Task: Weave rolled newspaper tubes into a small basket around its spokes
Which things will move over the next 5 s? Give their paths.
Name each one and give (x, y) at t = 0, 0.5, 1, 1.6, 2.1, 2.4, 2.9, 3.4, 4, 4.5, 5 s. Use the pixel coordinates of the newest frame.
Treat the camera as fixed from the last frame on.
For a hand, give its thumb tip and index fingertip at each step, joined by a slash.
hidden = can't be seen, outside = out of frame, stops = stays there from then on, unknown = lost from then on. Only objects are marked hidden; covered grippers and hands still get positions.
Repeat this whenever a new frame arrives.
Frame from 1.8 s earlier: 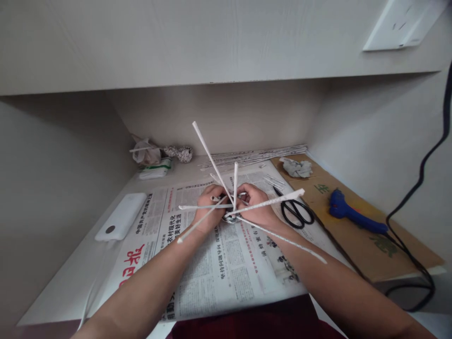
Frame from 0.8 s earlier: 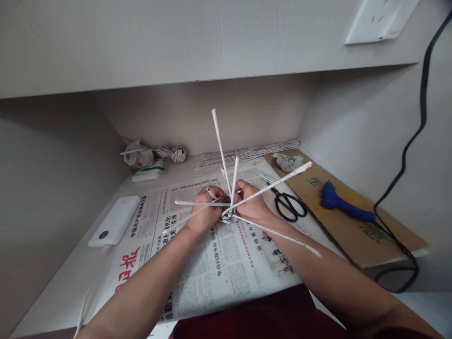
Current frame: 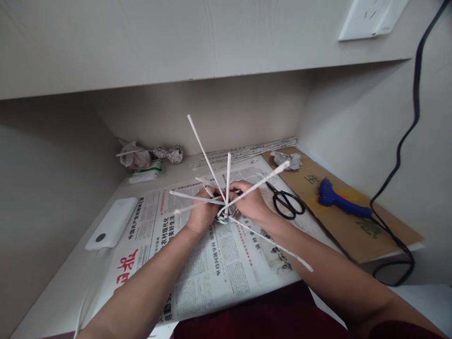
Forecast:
woven newspaper basket with spokes: (225, 214) (226, 216) (226, 216) (224, 213) (213, 203) (215, 207) (200, 213) (186, 202) (186, 201) (184, 205) (179, 205)
rolled newspaper tube: hidden hidden hidden hidden hidden hidden hidden hidden (223, 159) (259, 174) (247, 186)
left hand: (223, 198)/(224, 196) (226, 199)/(228, 196) (225, 200)/(229, 202) (223, 199)/(223, 198) (213, 188)/(205, 188) (219, 194)/(212, 191) (203, 199)/(196, 197) (188, 189)/(183, 188) (186, 188)/(181, 188) (187, 191)/(181, 190) (181, 191)/(174, 190)
right hand: (229, 193)/(224, 191) (230, 198)/(225, 188) (229, 197)/(226, 191) (229, 193)/(226, 190) (227, 187)/(224, 185) (224, 191)/(221, 186) (217, 203)/(215, 194) (214, 180)/(211, 180) (210, 165)/(208, 165) (222, 193)/(216, 196) (255, 198)/(250, 191)

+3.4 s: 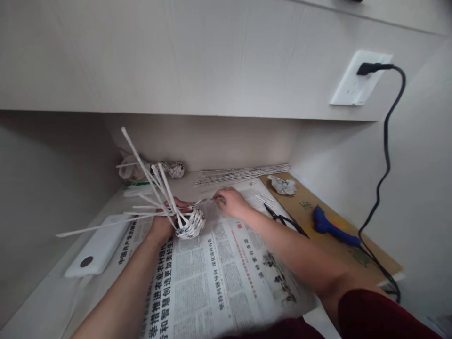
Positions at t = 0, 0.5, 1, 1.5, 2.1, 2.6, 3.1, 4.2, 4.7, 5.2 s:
woven newspaper basket with spokes: (189, 222) (190, 221) (188, 225) (185, 226) (180, 239) (189, 254) (190, 255) (192, 257) stops
blue hot glue gun: (330, 227) (330, 227) (330, 227) (330, 227) (329, 226) (274, 250) (256, 247) (252, 250) (251, 251) (255, 265)
rolled newspaper tube: hidden (230, 182) (268, 201) (260, 213) stops
left hand: (194, 209)/(188, 207) (192, 208)/(186, 207) (193, 212)/(186, 209) (189, 212)/(181, 209) (187, 224)/(182, 217) (200, 237)/(195, 228) (201, 237)/(197, 228) (205, 239)/(200, 231) stops
right hand: (218, 200)/(214, 200) (213, 184)/(211, 185) (226, 215)/(218, 217) (259, 222)/(253, 215) (334, 234)/(337, 224) (274, 269)/(274, 275) (256, 265)/(251, 261) (254, 266)/(248, 261) (254, 266)/(253, 270) (264, 278)/(256, 268)

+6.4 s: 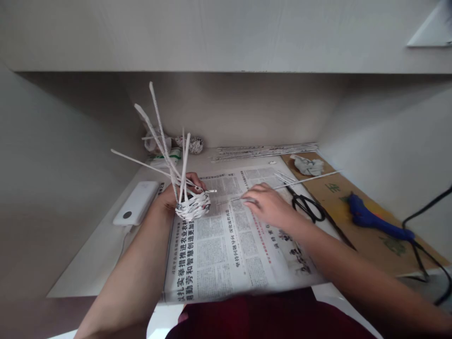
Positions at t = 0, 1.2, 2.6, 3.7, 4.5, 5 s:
woven newspaper basket with spokes: (192, 205) (196, 202) (204, 207) (214, 212) stops
rolled newspaper tube: (284, 186) (280, 176) (281, 179) (288, 190) (293, 193) (295, 192)
left hand: (201, 193)/(196, 188) (206, 189)/(200, 186) (214, 194)/(209, 191) (220, 198)/(218, 197) stops
right hand: (247, 203)/(243, 200) (241, 187)/(236, 190) (233, 193)/(232, 196) (234, 199)/(232, 202) (232, 200)/(227, 200) (234, 199)/(231, 200)

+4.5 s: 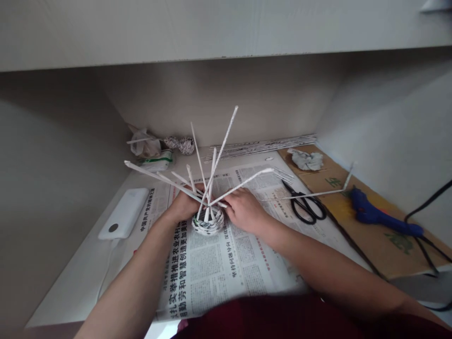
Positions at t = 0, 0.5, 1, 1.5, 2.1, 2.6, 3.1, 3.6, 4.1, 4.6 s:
woven newspaper basket with spokes: (208, 220) (208, 219) (211, 216) (209, 214) (210, 219) (205, 207) (201, 204) (204, 215) (206, 219) (207, 220)
blue hot glue gun: (374, 214) (374, 214) (374, 214) (374, 214) (374, 214) (374, 214) (348, 219) (307, 227) (264, 209) (255, 211)
rolled newspaper tube: (290, 198) (289, 196) (292, 198) (293, 189) (288, 188) (272, 175) (273, 173) (277, 187) stops
left hand: (214, 204)/(212, 203) (215, 204)/(211, 203) (216, 199)/(212, 197) (215, 197)/(211, 196) (215, 200)/(213, 199) (209, 190)/(206, 190) (206, 190)/(200, 187) (213, 199)/(208, 195) (214, 200)/(211, 196) (215, 201)/(213, 199)
right hand: (226, 204)/(220, 204) (228, 202)/(225, 203) (229, 198)/(228, 200) (221, 199)/(218, 194) (221, 200)/(222, 202) (289, 202)/(285, 199) unknown

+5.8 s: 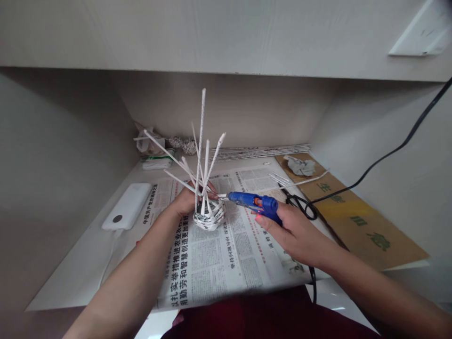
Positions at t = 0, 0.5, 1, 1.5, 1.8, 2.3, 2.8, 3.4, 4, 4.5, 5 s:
woven newspaper basket with spokes: (209, 216) (209, 216) (207, 216) (205, 201) (203, 203) (203, 203) (202, 203) (200, 200) (205, 207) (204, 206) (207, 209)
blue hot glue gun: (257, 204) (256, 211) (264, 216) (352, 211) (348, 213) (352, 215) stops
rolled newspaper tube: (275, 188) (276, 188) (277, 188) (268, 176) (268, 178) (268, 177) (265, 178) (268, 179) (278, 187) stops
rolled newspaper tube: hidden hidden hidden hidden hidden hidden (258, 152) (268, 152) (284, 165) (286, 164) (291, 166)
left hand: (219, 198)/(217, 196) (219, 198)/(216, 197) (218, 198)/(215, 196) (211, 187)/(206, 185) (209, 187)/(206, 187) (209, 188)/(206, 188) (208, 189)/(205, 188) (205, 187)/(203, 186) (212, 192)/(209, 191) (212, 193)/(210, 191) (214, 195)/(212, 193)
right hand: (258, 216)/(260, 221) (259, 221)/(263, 221) (280, 223)/(276, 219) (362, 219)/(354, 204) (356, 217)/(344, 202) (223, 162)/(221, 161) (219, 157)/(217, 158) (237, 162)/(234, 165) (239, 183)/(233, 187) (240, 183)/(233, 187) (233, 189)/(230, 192)

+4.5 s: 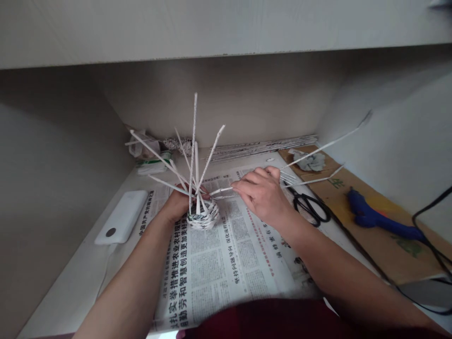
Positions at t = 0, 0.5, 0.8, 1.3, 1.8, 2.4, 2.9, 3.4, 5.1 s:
woven newspaper basket with spokes: (203, 214) (206, 217) (207, 218) (209, 219) (214, 223) (214, 223) (216, 225) (207, 214) hidden
rolled newspaper tube: (284, 187) (284, 191) (284, 192) (285, 192) (288, 194) (289, 193) (292, 194) (280, 185) (286, 194)
rolled newspaper tube: (293, 163) (299, 164) (296, 168) (299, 176) (304, 181) (305, 180) (304, 181) (280, 174) hidden
left hand: (210, 198)/(208, 196) (213, 200)/(210, 198) (212, 200)/(211, 199) (213, 203)/(216, 200) (219, 206)/(221, 201) (219, 205)/(219, 202) (221, 207)/(221, 206) (211, 197)/(210, 195) unknown
right hand: (240, 187)/(233, 192) (232, 193)/(230, 197) (231, 196)/(229, 193) (228, 203)/(228, 196) (233, 201)/(231, 203) (232, 198)/(236, 198) (229, 201)/(229, 203) (244, 186)/(252, 194) (251, 190)/(258, 190)

